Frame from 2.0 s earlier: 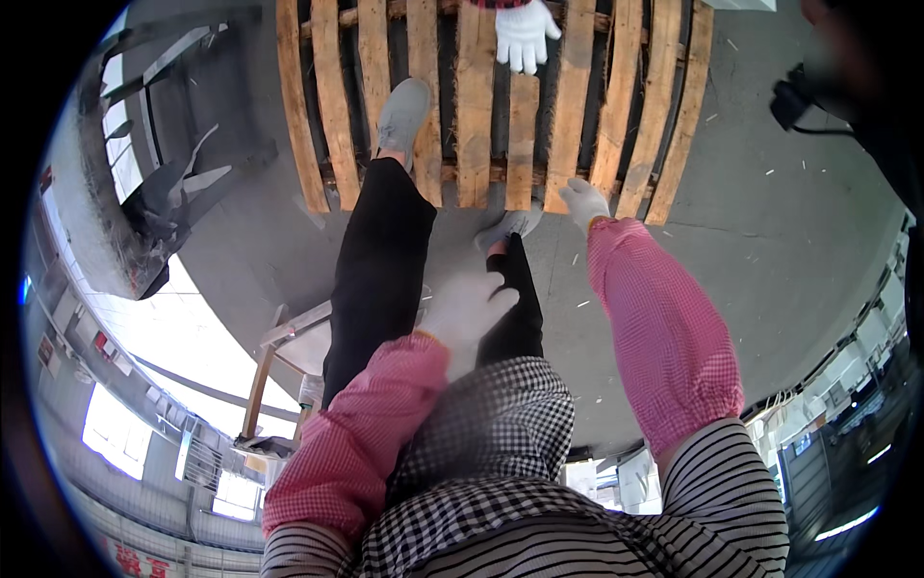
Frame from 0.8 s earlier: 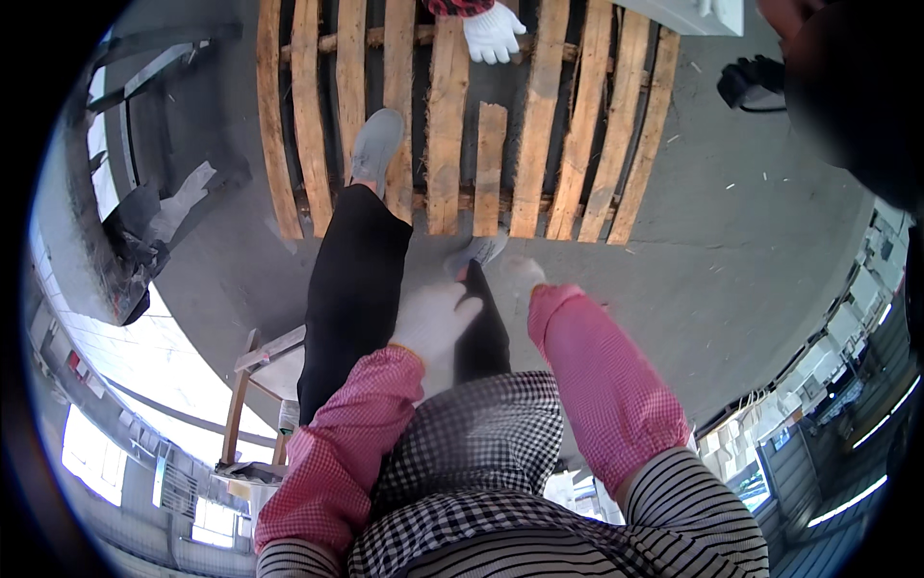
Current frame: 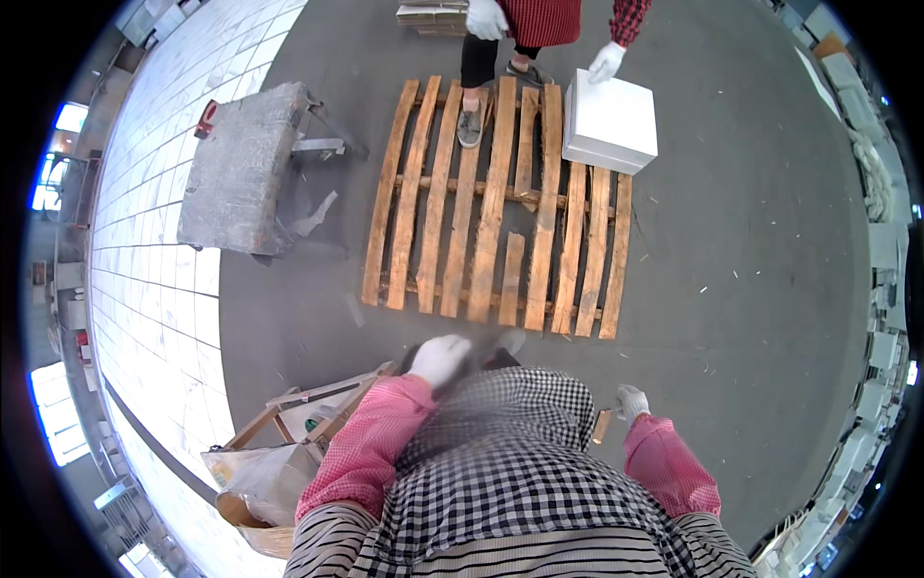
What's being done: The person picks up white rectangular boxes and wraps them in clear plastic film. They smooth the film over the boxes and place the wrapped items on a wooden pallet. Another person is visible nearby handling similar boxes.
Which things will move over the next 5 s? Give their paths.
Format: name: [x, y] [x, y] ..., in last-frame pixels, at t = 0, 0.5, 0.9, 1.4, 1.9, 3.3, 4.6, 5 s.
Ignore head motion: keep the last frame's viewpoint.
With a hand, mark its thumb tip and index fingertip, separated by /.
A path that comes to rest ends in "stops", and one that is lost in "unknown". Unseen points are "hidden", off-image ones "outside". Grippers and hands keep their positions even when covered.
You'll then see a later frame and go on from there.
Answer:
left hand: [474, 350]/[468, 344] [392, 384]/[389, 384] [367, 412]/[371, 413] [376, 428]/[375, 421] [307, 432]/[315, 422] [282, 499]/[288, 508] [174, 416]/[171, 411] [179, 372]/[180, 376]
right hand: [610, 392]/[609, 388] [547, 385]/[555, 383] [531, 342]/[540, 341] [490, 306]/[496, 307] [483, 290]/[488, 283] [388, 291]/[413, 292] [312, 249]/[328, 245] [236, 237]/[244, 212]

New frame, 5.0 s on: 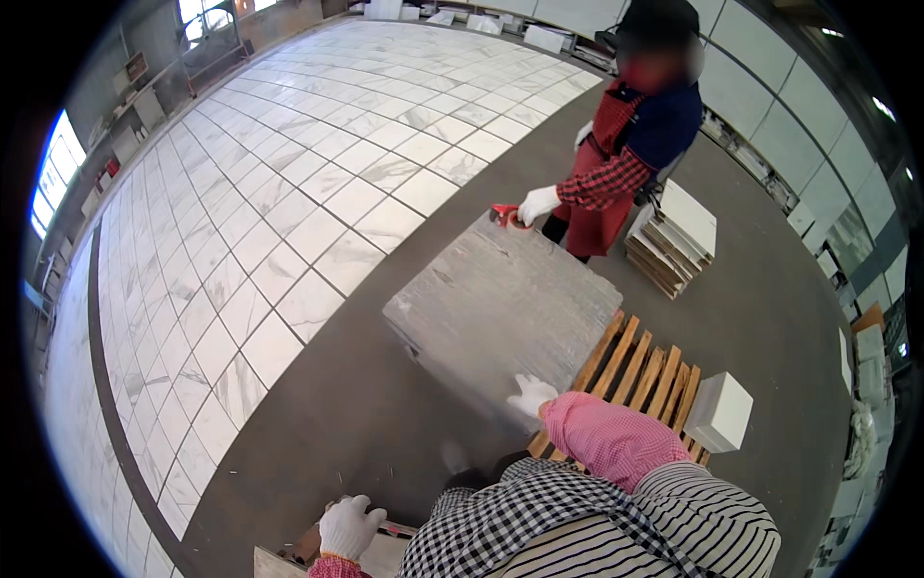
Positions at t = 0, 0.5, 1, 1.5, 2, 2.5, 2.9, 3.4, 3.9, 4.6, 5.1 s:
white marble tile with a diagonal vein: [192, 465] [192, 465] [192, 465] [192, 465] [192, 465] [192, 465] [192, 465] [192, 465] [192, 465] [192, 465] [182, 493]
left hand: [381, 513]/[365, 509] [358, 489]/[358, 488] [288, 401]/[295, 404] [252, 455]/[259, 444] [220, 499]/[226, 493] [198, 530]/[208, 528] [164, 558]/[174, 561] unknown
right hand: [508, 400]/[519, 375] [513, 405]/[518, 387] [511, 417]/[517, 414] [394, 343]/[397, 344] [342, 343]/[344, 345] [215, 397]/[224, 391] [173, 453]/[178, 450] [176, 514]/[185, 512] [171, 515]/[174, 513] [167, 499]/[170, 493] [175, 478]/[175, 471]

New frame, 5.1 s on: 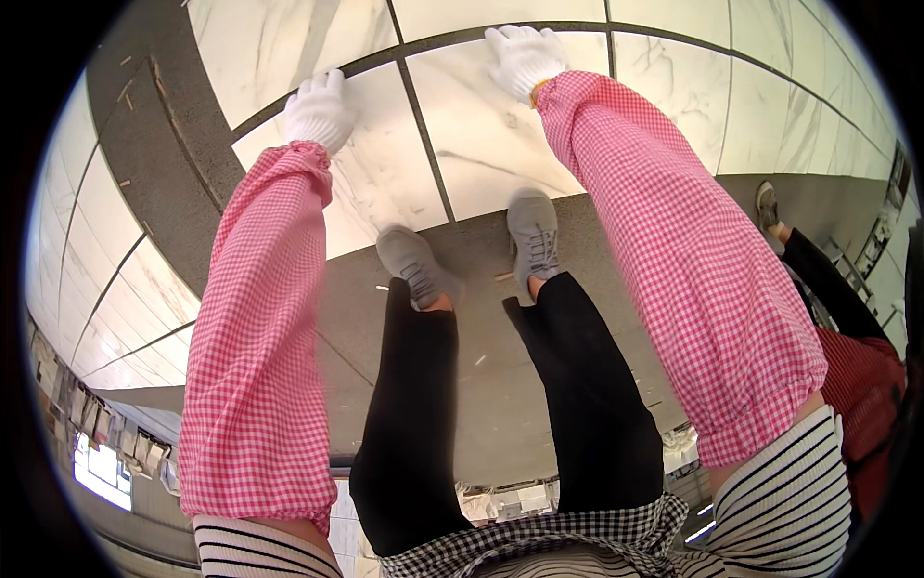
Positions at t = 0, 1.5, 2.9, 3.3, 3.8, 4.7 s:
white marble tile with faint veins: [358, 166] [374, 361] [622, 440] [632, 405] [695, 403] [883, 296]
white marble tile with a diagonal vein: [498, 127] [560, 327] [598, 488] [672, 491] [765, 485] [832, 426]
left hand: [345, 102]/[334, 79] [315, 425]/[309, 412] [603, 495]/[599, 485] [621, 454]/[615, 440] [680, 456]/[675, 448] [887, 322]/[891, 309]
right hand: [492, 64]/[495, 38] [574, 363]/[569, 356] [582, 518]/[574, 513] [660, 521]/[652, 514] [757, 509]/[752, 501] [833, 446]/[826, 441]

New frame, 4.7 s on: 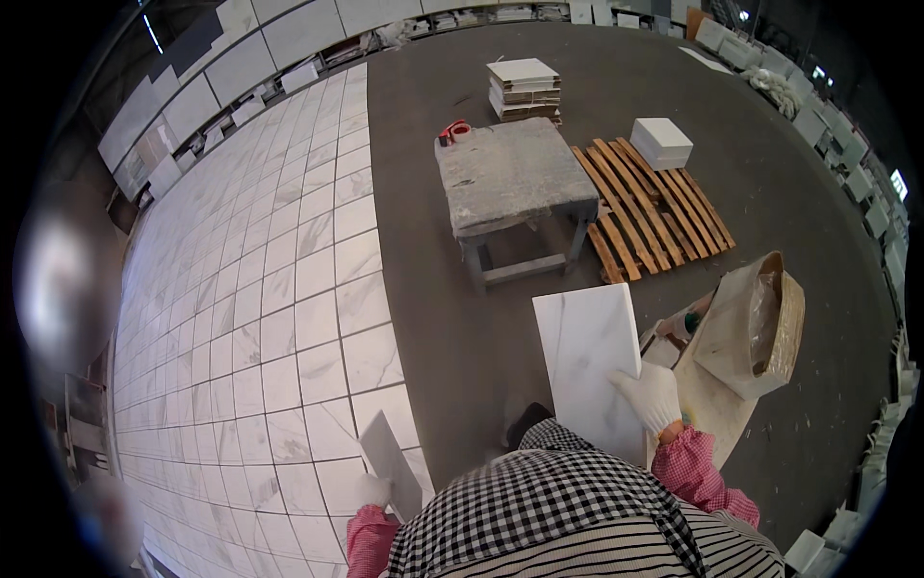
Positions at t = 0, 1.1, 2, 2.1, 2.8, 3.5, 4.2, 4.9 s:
white marble tile with faint veins: [390, 462] [460, 163] [422, 174] [421, 175] hidden hidden hidden hidden
white marble tile with a diagonal vein: [592, 368] [590, 173] [471, 168] [469, 169] [467, 188] [469, 188] [464, 181] [464, 181]
left hand: [390, 481]/[379, 485] [436, 153]/[439, 157] [414, 178]/[430, 190] [414, 179]/[430, 192] [431, 194]/[426, 207] [432, 194]/[423, 211] [509, 339]/[516, 354] [481, 470]/[491, 471]
right hand: [613, 374]/[621, 376] [592, 142]/[599, 152] [487, 134]/[491, 143] [485, 136]/[488, 146] [497, 162]/[511, 168] [543, 194]/[553, 201] [532, 217]/[542, 216] [463, 312]/[476, 308]

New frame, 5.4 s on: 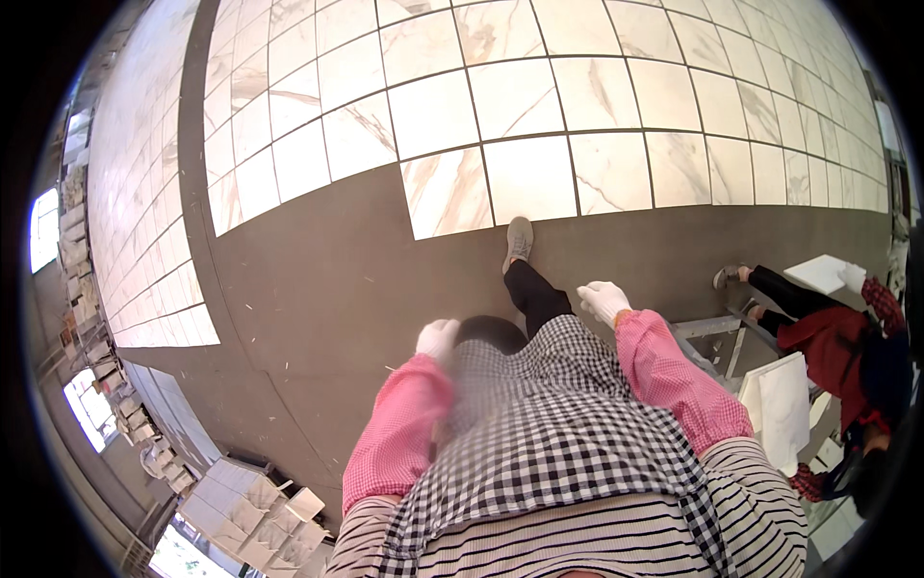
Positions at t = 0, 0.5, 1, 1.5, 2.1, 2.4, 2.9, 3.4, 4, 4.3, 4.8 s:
white marble tile with broad grey streaks: [446, 192] [446, 192] [457, 194] [457, 194] [449, 204] [444, 239] [442, 251] [489, 214] [691, 350] [760, 437] [775, 426]
plain white marble tile: [530, 178] [530, 178] [530, 178] [526, 181] [520, 183] [521, 216] [547, 251] [615, 338] [622, 443] [616, 476] [626, 500]
left hand: [457, 323]/[457, 325] [446, 197]/[438, 198] [457, 161]/[451, 151] [462, 158]/[453, 149] [441, 193]/[435, 185] [434, 235]/[434, 235] [410, 272]/[401, 268] [463, 232]/[452, 224] [700, 376]/[693, 359] [780, 463]/[781, 448] [801, 439]/[800, 430]
right hand: [582, 289]/[582, 299] [524, 212]/[529, 216] [515, 155]/[522, 142] [515, 148]/[521, 135] [528, 164]/[530, 155] [533, 208]/[535, 210] [561, 271]/[561, 273] [596, 396]/[598, 390] [604, 466]/[595, 465] [600, 490]/[595, 485] [614, 511]/[601, 509]

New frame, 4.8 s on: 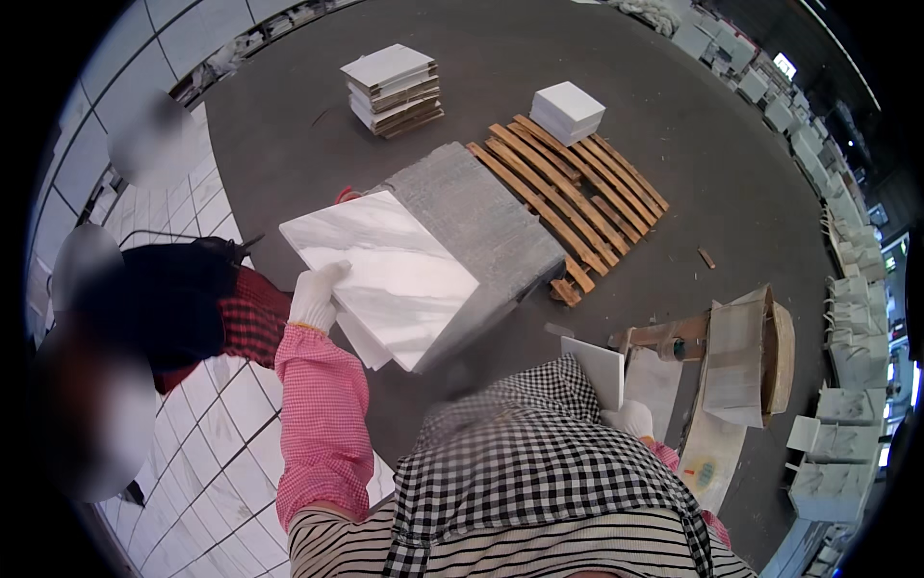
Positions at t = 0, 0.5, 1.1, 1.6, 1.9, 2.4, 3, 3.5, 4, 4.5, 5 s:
white marble tile with broad grey streaks: [383, 272] [381, 280] [382, 288] [354, 296] [354, 296] hidden hidden hidden hidden hidden hidden
plain white marble tile: [595, 371] [600, 375] [610, 292] [491, 252] [447, 264] [389, 274] [387, 276] [388, 276] [392, 281] [384, 279] [384, 279]
left hand: [345, 262]/[346, 258] [340, 271]/[347, 265] [342, 293]/[331, 303] [466, 276]/[467, 263] [389, 289]/[395, 295] [349, 293]/[338, 318] [346, 301]/[328, 313] [340, 299]/[352, 321] [345, 306]/[348, 331] [399, 374]/[390, 401] [461, 508]/[468, 519]
right hand: [605, 410]/[613, 412] [609, 401]/[620, 408] [629, 304]/[632, 309] [529, 226]/[533, 230] [476, 220]/[494, 216] [416, 236]/[431, 231] [412, 247]/[429, 232] [421, 257]/[433, 249] [471, 249]/[484, 234] [577, 300]/[584, 283] [548, 343]/[543, 340]

